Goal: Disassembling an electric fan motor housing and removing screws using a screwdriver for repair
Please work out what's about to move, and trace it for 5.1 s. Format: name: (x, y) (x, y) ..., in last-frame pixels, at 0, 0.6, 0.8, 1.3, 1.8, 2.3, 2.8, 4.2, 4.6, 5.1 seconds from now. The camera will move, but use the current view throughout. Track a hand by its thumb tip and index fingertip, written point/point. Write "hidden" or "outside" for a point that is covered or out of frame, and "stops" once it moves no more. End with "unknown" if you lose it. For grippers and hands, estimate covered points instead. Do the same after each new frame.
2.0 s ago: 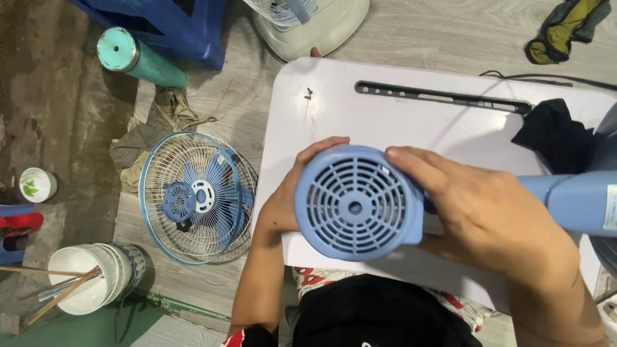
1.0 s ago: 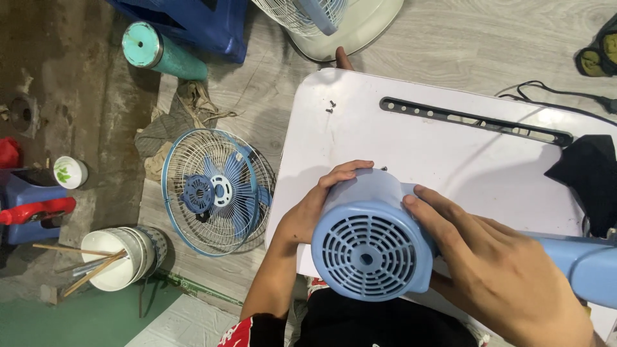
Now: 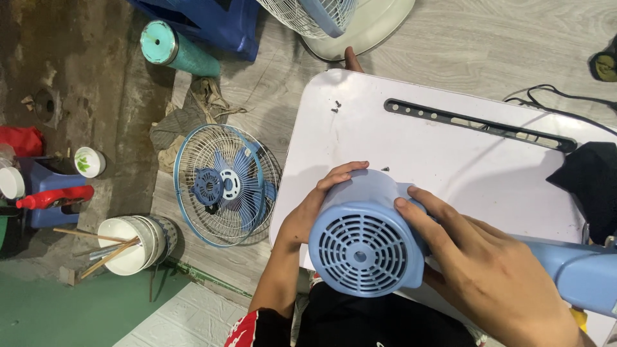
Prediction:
blue electric fan body: (413, 241) (413, 238) (411, 236) (410, 235) (409, 233) (415, 240) (379, 235) (413, 233) stops
left hand: (348, 237)/(350, 180) (346, 243)/(350, 179) (345, 242)/(351, 177) (346, 244)/(349, 174) (350, 232)/(339, 180) (347, 235)/(331, 185) (332, 274)/(319, 215) (351, 240)/(340, 174) (350, 234)/(338, 176) (347, 219)/(339, 175)
right hand: (427, 268)/(402, 206) (424, 267)/(414, 191) (419, 267)/(414, 189) (416, 270)/(411, 193) (423, 282)/(428, 190) (447, 266)/(458, 217) (468, 255)/(463, 234) (439, 257)/(465, 221) (454, 266)/(461, 218) (430, 255)/(449, 202)

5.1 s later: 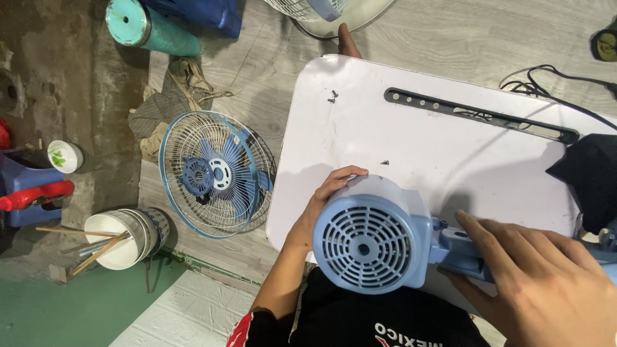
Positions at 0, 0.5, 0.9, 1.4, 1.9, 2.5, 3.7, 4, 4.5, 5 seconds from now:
blue electric fan body: (422, 241) (422, 241) (433, 248) (428, 252) stops
left hand: (355, 225)/(348, 182) (355, 229)/(346, 186) (366, 234)/(351, 205) (362, 236)/(348, 211) (359, 241)/(348, 219) (374, 274)/(346, 227) (367, 267)/(346, 223) (368, 269)/(343, 224) (370, 261)/(344, 223) (368, 262)/(343, 222)
right hand: (442, 262)/(463, 209) (468, 262)/(469, 223) (494, 247)/(478, 231) (492, 249)/(470, 231) (498, 241)/(473, 237) (496, 262)/(474, 236) (475, 252)/(467, 234) (475, 252)/(468, 232) (480, 258)/(467, 231) (484, 255)/(469, 234)

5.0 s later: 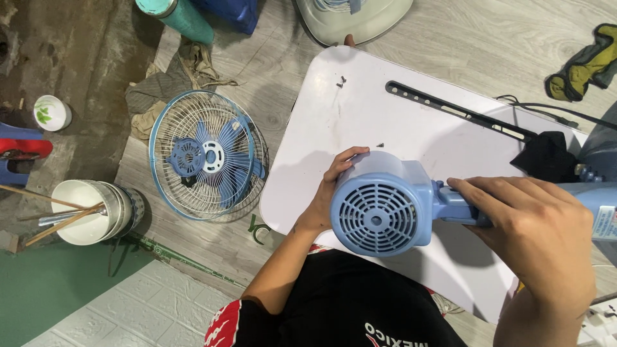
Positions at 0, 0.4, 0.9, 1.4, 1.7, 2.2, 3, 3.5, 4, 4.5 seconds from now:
blue electric fan body: (423, 203) (422, 203) (420, 202) (409, 192) (411, 189) (413, 190) (430, 183) (404, 184) (428, 182) (429, 187)
small dark screw: (380, 145) (380, 145) (380, 145) (380, 145) (380, 145) (380, 145) (380, 145) (382, 159) (384, 184) (391, 236)
left hand: (366, 212)/(351, 165) (371, 213)/(352, 164) (366, 205)/(350, 162) (354, 192)/(334, 153) (349, 186)/(334, 151) (356, 188)/(339, 152) (381, 204)/(375, 161) (351, 200)/(350, 167) (386, 198)/(377, 151) (361, 192)/(337, 149)
right hand: (467, 209)/(457, 186) (461, 206)/(455, 186) (466, 210)/(456, 186) (441, 200)/(436, 170) (430, 210)/(438, 159) (461, 165)/(471, 126) (420, 177)/(425, 141) (375, 169)/(373, 136) (420, 207)/(422, 189) (407, 251)/(389, 244)

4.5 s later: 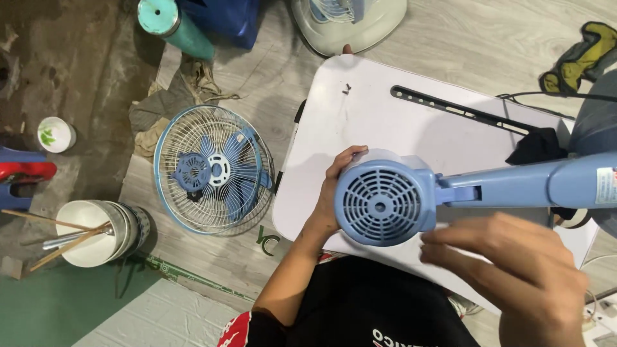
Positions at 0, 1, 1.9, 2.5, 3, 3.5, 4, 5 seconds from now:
blue electric fan body: (443, 193) (438, 186) (447, 184) (448, 186) (412, 172) (411, 168) (512, 187) (529, 186)
red and yellow screwdriver: hidden hidden (536, 278) outside (518, 186) (464, 210) (405, 218) (436, 253)
small dark screw: (422, 243) (392, 212) hidden hidden hidden hidden hidden hidden
left hand: (375, 201)/(351, 160) (372, 204)/(349, 160) (427, 225)/(420, 185) (387, 209)/(366, 167) (374, 200)/(346, 158) (371, 199)/(345, 160) (373, 205)/(345, 159) (374, 205)/(346, 159)
right hand: (442, 258)/(420, 251) (422, 236)/(395, 219) (561, 274)/(543, 252) outside/(603, 281) (429, 220)/(419, 203) (395, 224)/(388, 217) (388, 255)/(373, 224) (384, 245)/(379, 238)

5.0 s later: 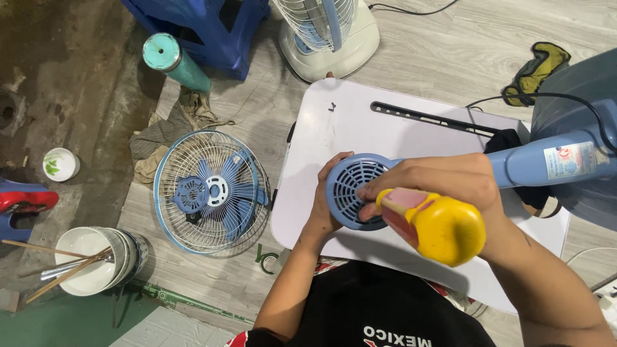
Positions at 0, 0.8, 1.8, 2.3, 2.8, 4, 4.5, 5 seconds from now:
blue electric fan body: (496, 169) (484, 170) (493, 169) (487, 172) (481, 164) (480, 154) stops
red and yellow screwdriver: (419, 218) (398, 159) (408, 185) (381, 157) (366, 146) (370, 155) (384, 165) (375, 164)
left hand: (367, 202)/(339, 161) (369, 195)/(345, 156) (372, 189)/(363, 157) (371, 200)/(363, 159) (370, 214)/(337, 152) (353, 184)/(339, 154) (358, 194)/(341, 155) (338, 177)/(341, 157)
right hand: (375, 207)/(370, 203) (381, 199)/(386, 191) (373, 203)/(381, 196) (369, 203)/(383, 197) (378, 199)/(367, 188) (372, 196)/(366, 194) (375, 204)/(358, 200) (357, 208)/(362, 202)

